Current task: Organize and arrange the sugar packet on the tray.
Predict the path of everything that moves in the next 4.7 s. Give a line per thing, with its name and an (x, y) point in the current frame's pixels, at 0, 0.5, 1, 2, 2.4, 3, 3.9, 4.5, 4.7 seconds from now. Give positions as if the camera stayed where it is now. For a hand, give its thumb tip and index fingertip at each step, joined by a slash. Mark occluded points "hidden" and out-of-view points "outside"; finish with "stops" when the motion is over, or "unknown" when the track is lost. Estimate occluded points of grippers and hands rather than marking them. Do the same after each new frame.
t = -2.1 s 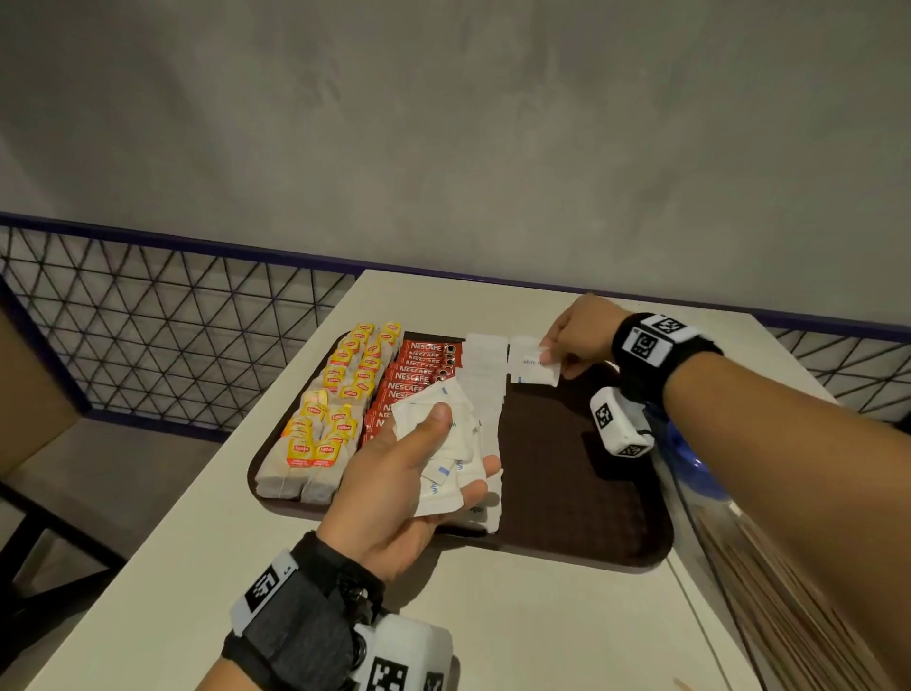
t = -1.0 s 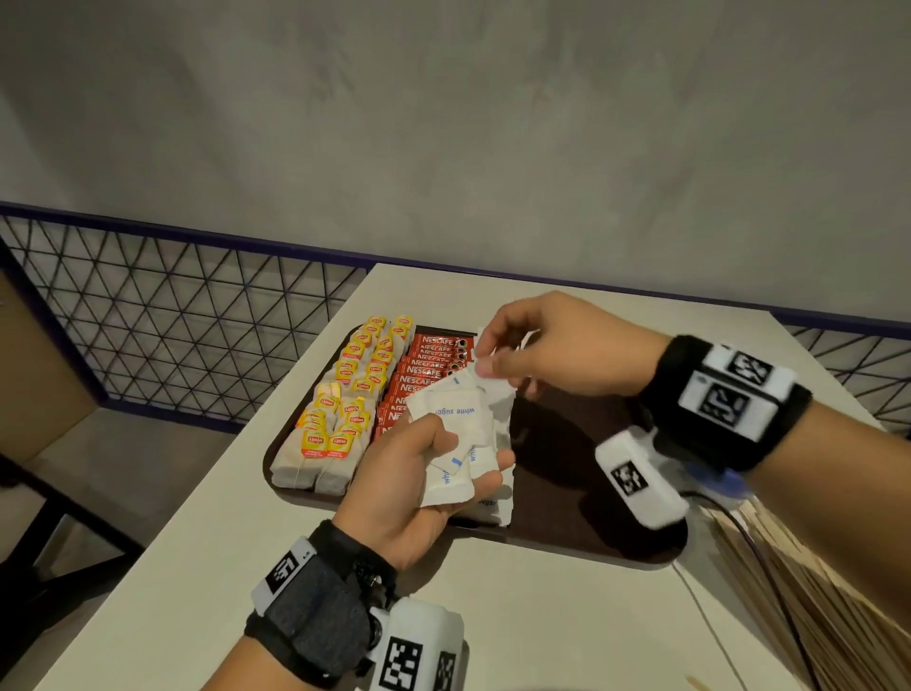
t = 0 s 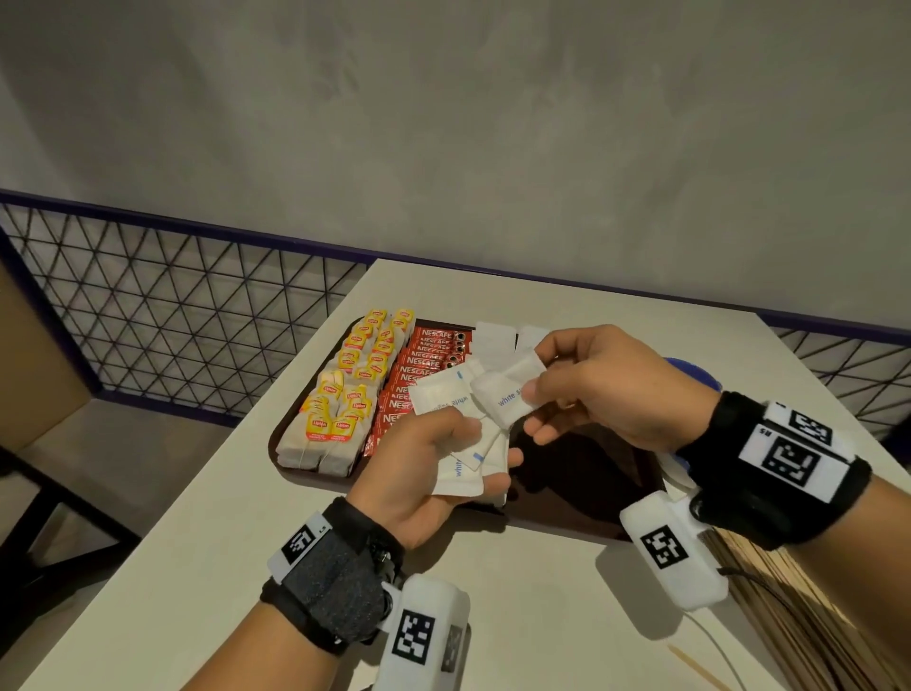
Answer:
bunch of white sugar packets: (458, 427) (446, 413) (438, 412) (445, 423) (453, 426) (478, 434) (465, 427) (458, 434) (444, 427)
white sugar packet: (510, 390) (520, 416) (536, 399) (537, 363) (534, 364) hidden hidden hidden hidden
white sugar packet: hidden hidden hidden hidden hidden (470, 380) (528, 376) (500, 386) (502, 379)
left hand: (480, 430)/(498, 392) (485, 425)/(482, 380) (484, 428)/(478, 395) (482, 406)/(481, 390) (448, 412)/(480, 385) (504, 423)/(504, 379) (469, 412)/(479, 368) (486, 424)/(493, 359) (490, 423)/(475, 359)
right hand: (529, 398)/(523, 385) (510, 407)/(506, 409) (533, 389)/(536, 387) (534, 355)/(555, 357) (538, 319)/(535, 322) (487, 385)/(492, 356) (538, 391)/(523, 375) (498, 403)/(499, 362) (502, 398)/(497, 366)

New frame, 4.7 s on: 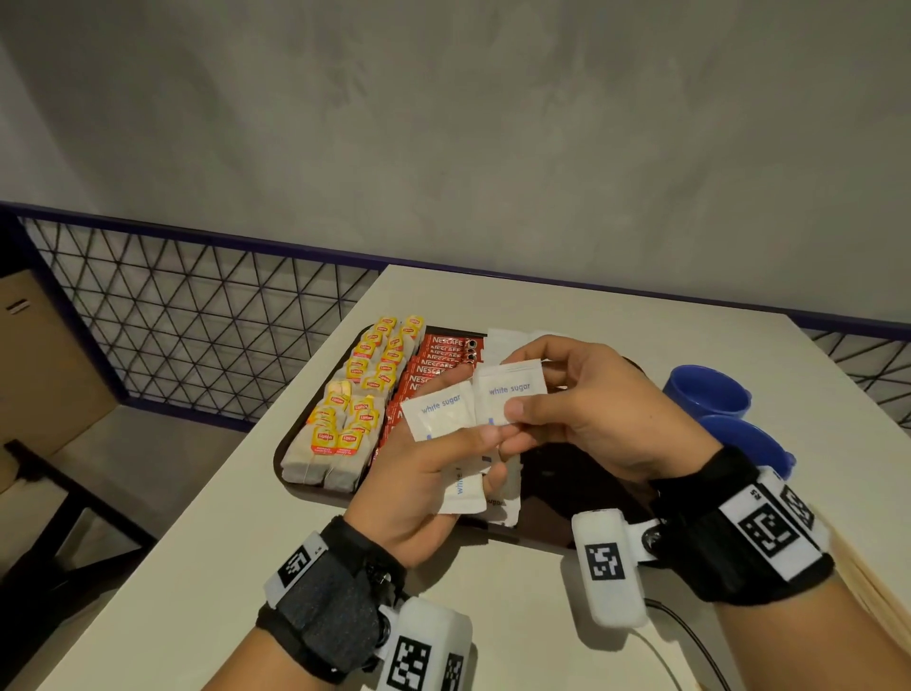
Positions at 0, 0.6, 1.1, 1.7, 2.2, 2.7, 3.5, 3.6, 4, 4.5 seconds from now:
bunch of white sugar packets: (450, 443) (434, 430) (435, 430) (440, 434) (445, 439) (455, 436) (479, 464) (479, 466) (477, 459) (464, 447)
white sugar packet: (511, 392) (503, 426) (530, 373) (551, 379) (552, 378) (543, 388) stops
white sugar packet: hidden hidden hidden hidden hidden hidden (511, 416) (510, 413) (516, 417) (568, 363)
left hand: (498, 440)/(482, 371) (473, 411)/(457, 370) (468, 403)/(459, 371) (474, 407)/(462, 375) (469, 391)/(473, 378) (457, 415)/(489, 378) (518, 450)/(507, 393) (515, 439)/(504, 395) (498, 423)/(490, 393) (475, 408)/(474, 382)
right hand: (511, 412)/(505, 378) (514, 425)/(497, 401) (541, 367)/(536, 342) (557, 374)/(559, 365) (545, 371)/(571, 368) (497, 352)/(501, 351) (535, 405)/(537, 395) (539, 406)/(541, 394) (531, 403)/(526, 379) (577, 342)/(583, 339)

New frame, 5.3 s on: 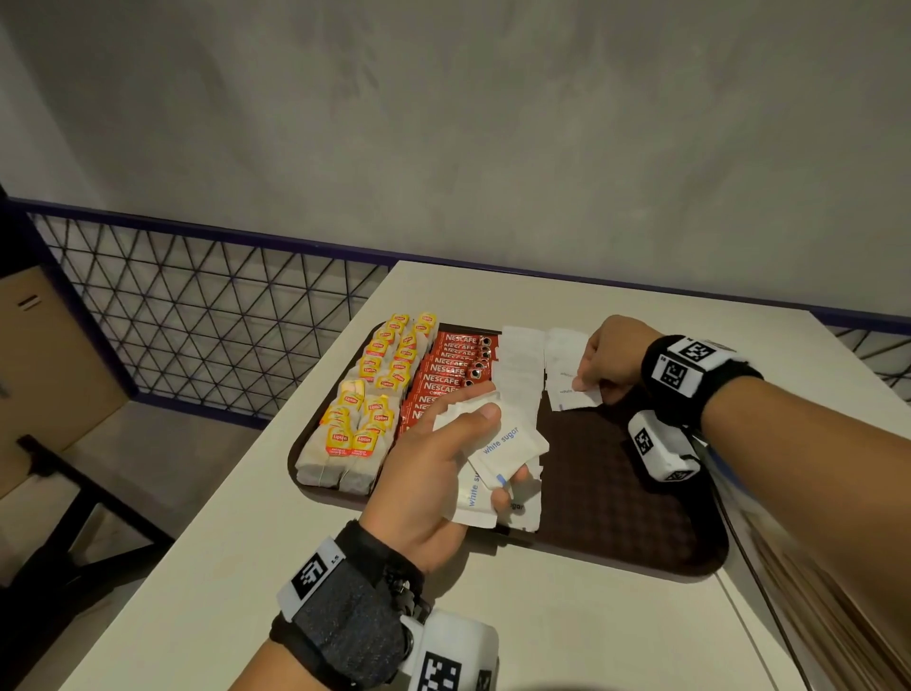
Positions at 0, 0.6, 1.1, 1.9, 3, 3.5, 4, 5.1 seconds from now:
bunch of white sugar packets: (487, 452) (489, 454) (489, 454) (488, 455) (464, 429) (473, 438) (472, 452) (477, 451)
white sugar packet: hidden hidden hidden hidden (520, 403) (535, 423) (572, 374) (565, 407)
left hand: (496, 411)/(499, 386) (496, 412)/(499, 385) (498, 413)/(499, 386) (500, 414)/(502, 387) (518, 450)/(476, 373) (527, 463)/(493, 380) (494, 426)/(492, 402) (483, 465)/(498, 387)
right hand: (571, 384)/(594, 384) (573, 375)/(605, 373) (581, 370)/(597, 371) (585, 404)/(593, 399) (549, 425)/(551, 401) (560, 418)/(546, 389) (584, 370)/(578, 354) (550, 355)/(556, 358)

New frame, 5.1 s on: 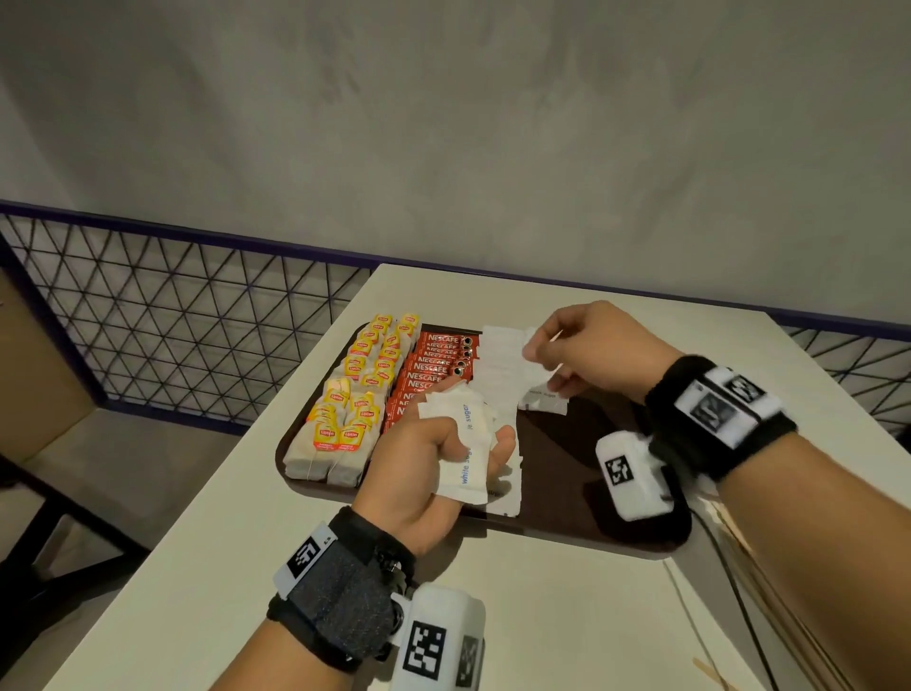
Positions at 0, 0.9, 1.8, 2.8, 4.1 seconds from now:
bunch of white sugar packets: (461, 440) (435, 396) (453, 422) (447, 425) (439, 394)
white sugar packet: hidden (471, 451) (508, 391) (553, 398) hidden
left hand: (467, 453)/(480, 380) (455, 386)/(458, 362) (501, 425)/(496, 376) (465, 413)/(463, 384) (468, 406)/(463, 364)
right hand: (529, 350)/(534, 353) (479, 442)/(506, 405) (529, 393)/(531, 390) (565, 404)/(561, 389) (470, 445)/(503, 427)

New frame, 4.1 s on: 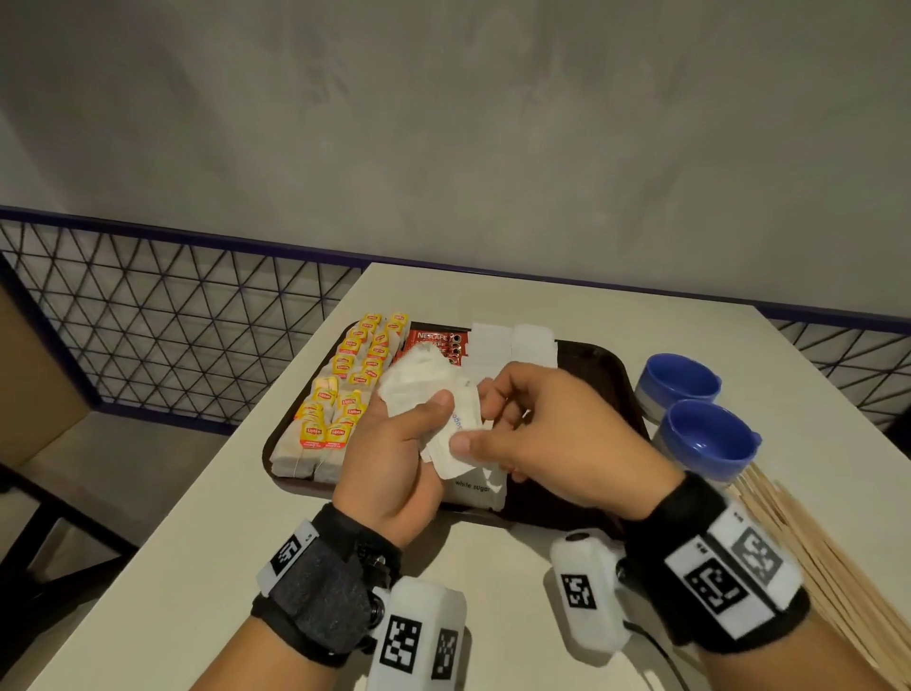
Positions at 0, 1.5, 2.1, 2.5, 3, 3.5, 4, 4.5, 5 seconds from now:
bunch of white sugar packets: (423, 392) (422, 400) (424, 405) (421, 405) (437, 404) (437, 406) (427, 410) stops
white sugar packet: (458, 442) (489, 419) (531, 413) (530, 414) hidden hidden hidden (530, 424) hidden
white sugar packet: hidden hidden hidden hidden (466, 432) (500, 407) (503, 408) (530, 396) (530, 420)
left hand: (451, 403)/(446, 361) (476, 407)/(447, 360) (469, 407)/(462, 385) (465, 403)/(456, 380) (459, 442)/(460, 365) (482, 424)/(472, 376) (475, 425)/(463, 379) (461, 407)/(462, 385) (455, 418)/(458, 395)
right hand: (450, 441)/(484, 422) (507, 419)/(529, 404) (545, 406)/(536, 398) (540, 408)/(544, 397) (485, 387)/(486, 382) (520, 397)/(521, 385) (506, 429)/(497, 405) (535, 394)/(532, 387) (544, 426)/(534, 411)

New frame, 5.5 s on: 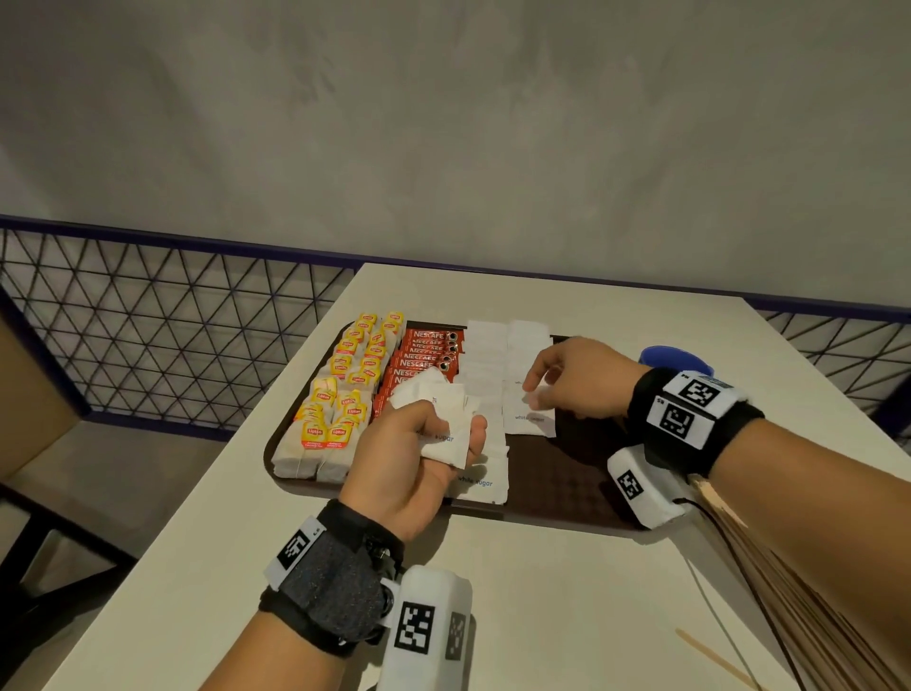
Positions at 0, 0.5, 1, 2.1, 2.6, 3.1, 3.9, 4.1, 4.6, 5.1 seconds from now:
bunch of white sugar packets: (436, 410) (459, 406) (460, 419) (432, 410) (421, 401) (419, 396) (464, 418) (447, 411) (461, 420) (444, 407)
white sugar packet: hidden (485, 433) (499, 430) (494, 391) (533, 409) (531, 430) (536, 441) stops
white sugar packet: hidden hidden hidden hidden hidden hidden (498, 417) (510, 409) (528, 397) (513, 409)
left hand: (451, 431)/(461, 388) (483, 443)/(482, 378) (495, 421)/(483, 378) (484, 417)/(480, 387) (470, 404)/(462, 386) (467, 402)/(461, 387) (494, 447)/(505, 397) (490, 417)/(491, 384) (476, 416)/(488, 394) (494, 431)/(490, 379)
right hand: (527, 401)/(526, 390) (488, 418)/(489, 379) (506, 414)/(493, 391) (512, 402)/(524, 370) (541, 410)/(534, 402) (541, 432)/(533, 424) (501, 402)/(494, 375) (517, 404)/(512, 389) (540, 370)/(535, 362) (532, 401)/(525, 380)

